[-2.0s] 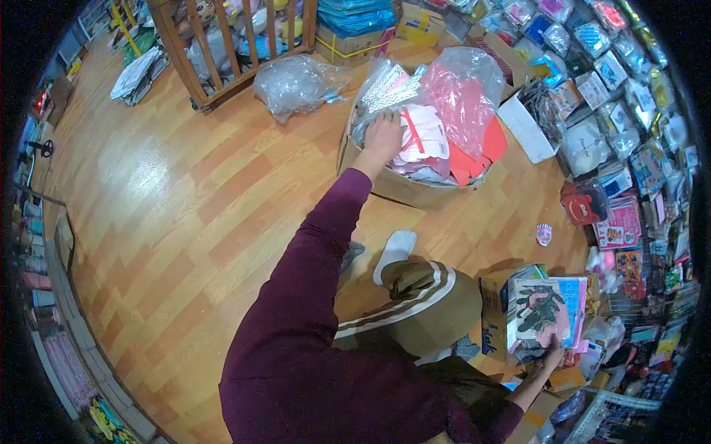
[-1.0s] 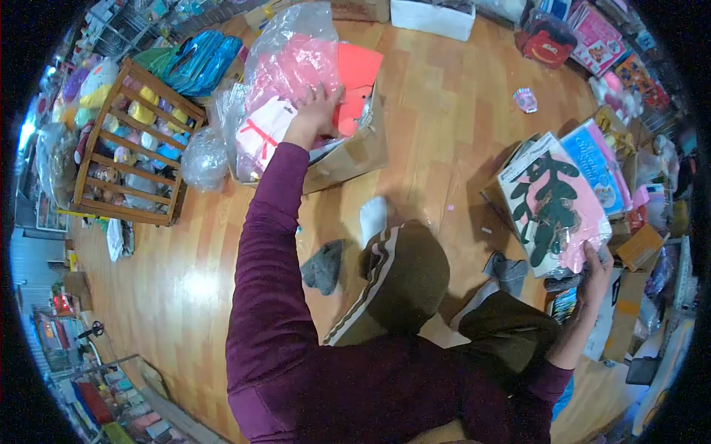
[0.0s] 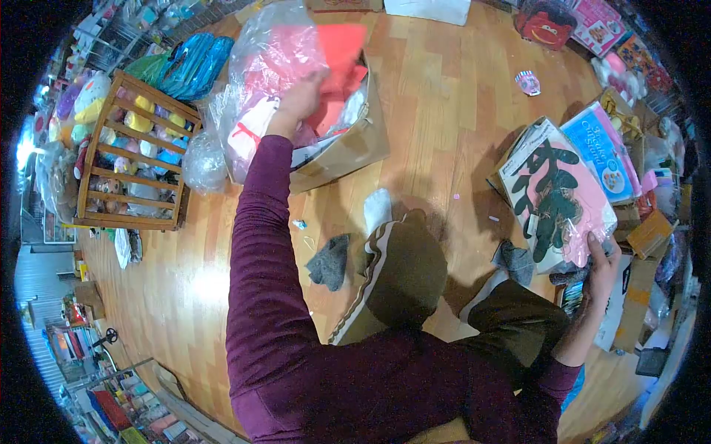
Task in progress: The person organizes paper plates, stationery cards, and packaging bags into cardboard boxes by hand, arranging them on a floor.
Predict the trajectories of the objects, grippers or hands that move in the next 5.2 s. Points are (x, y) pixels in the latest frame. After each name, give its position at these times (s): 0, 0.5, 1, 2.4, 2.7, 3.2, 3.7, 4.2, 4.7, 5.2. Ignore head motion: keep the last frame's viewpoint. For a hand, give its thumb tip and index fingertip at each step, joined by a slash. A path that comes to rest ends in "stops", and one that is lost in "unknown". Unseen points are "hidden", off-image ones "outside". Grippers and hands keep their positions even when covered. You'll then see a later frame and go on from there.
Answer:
pink and green leaf decoration packet: (558, 200) (557, 198) (557, 199) (555, 199) (559, 206) (561, 208) (546, 203) stops
stack of red paper sheets: (317, 67) (305, 54) (317, 64) (299, 64) (299, 66) (204, 61) (211, 101) (206, 108) (164, 87) (237, 64)
large clear plastic bag: (276, 53) (266, 60) (274, 53) (257, 59) (257, 58) (185, 69) (161, 99) (152, 110) (134, 122) (110, 138)
left hand: (316, 93)/(327, 68) (297, 84)/(303, 65) (324, 131)/(328, 82) (343, 78)/(314, 56) (326, 87)/(304, 67) (239, 85)/(227, 74) (208, 110)/(198, 99) (201, 117)/(191, 109) (140, 107)/(139, 95) (228, 102)/(224, 69)
right hand: (592, 234)/(596, 225) (593, 234)/(594, 224) (589, 235)/(595, 228) (583, 232)/(590, 226) (587, 239)/(592, 235) (589, 248)/(598, 243) (577, 236)/(584, 225) stops

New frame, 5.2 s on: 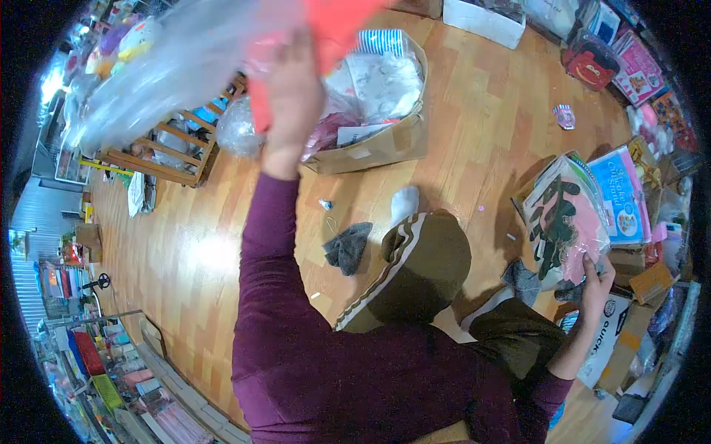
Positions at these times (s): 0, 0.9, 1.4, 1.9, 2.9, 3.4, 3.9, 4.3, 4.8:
pink and green leaf decoration packet: (567, 222) (570, 231) (569, 234) (567, 239) (629, 310) (616, 270) (603, 283) (606, 323) (601, 349)
stack of red paper sheets: (317, 33) (365, 84) stops
large clear plastic bag: (167, 72) (338, 60) (334, 71) (242, 54) (290, 31) (349, 90) (430, 177) (477, 322) (477, 322)
left hand: (306, 64)/(313, 32) (340, 99)/(324, 95) (328, 133)/(326, 96) (185, 100)/(200, 87) (303, 83)/(303, 71) (293, 104)/(295, 81) (381, 152)/(389, 116) (580, 255)/(605, 238) (576, 351)/(599, 342)
right hand: (587, 257)/(595, 250) (588, 261)/(597, 255) (588, 260)/(597, 256) (587, 259)/(596, 250) (631, 332)/(631, 331) (623, 289)/(626, 287) (620, 269)/(620, 267) (621, 301)/(623, 297) (603, 341)/(606, 335)

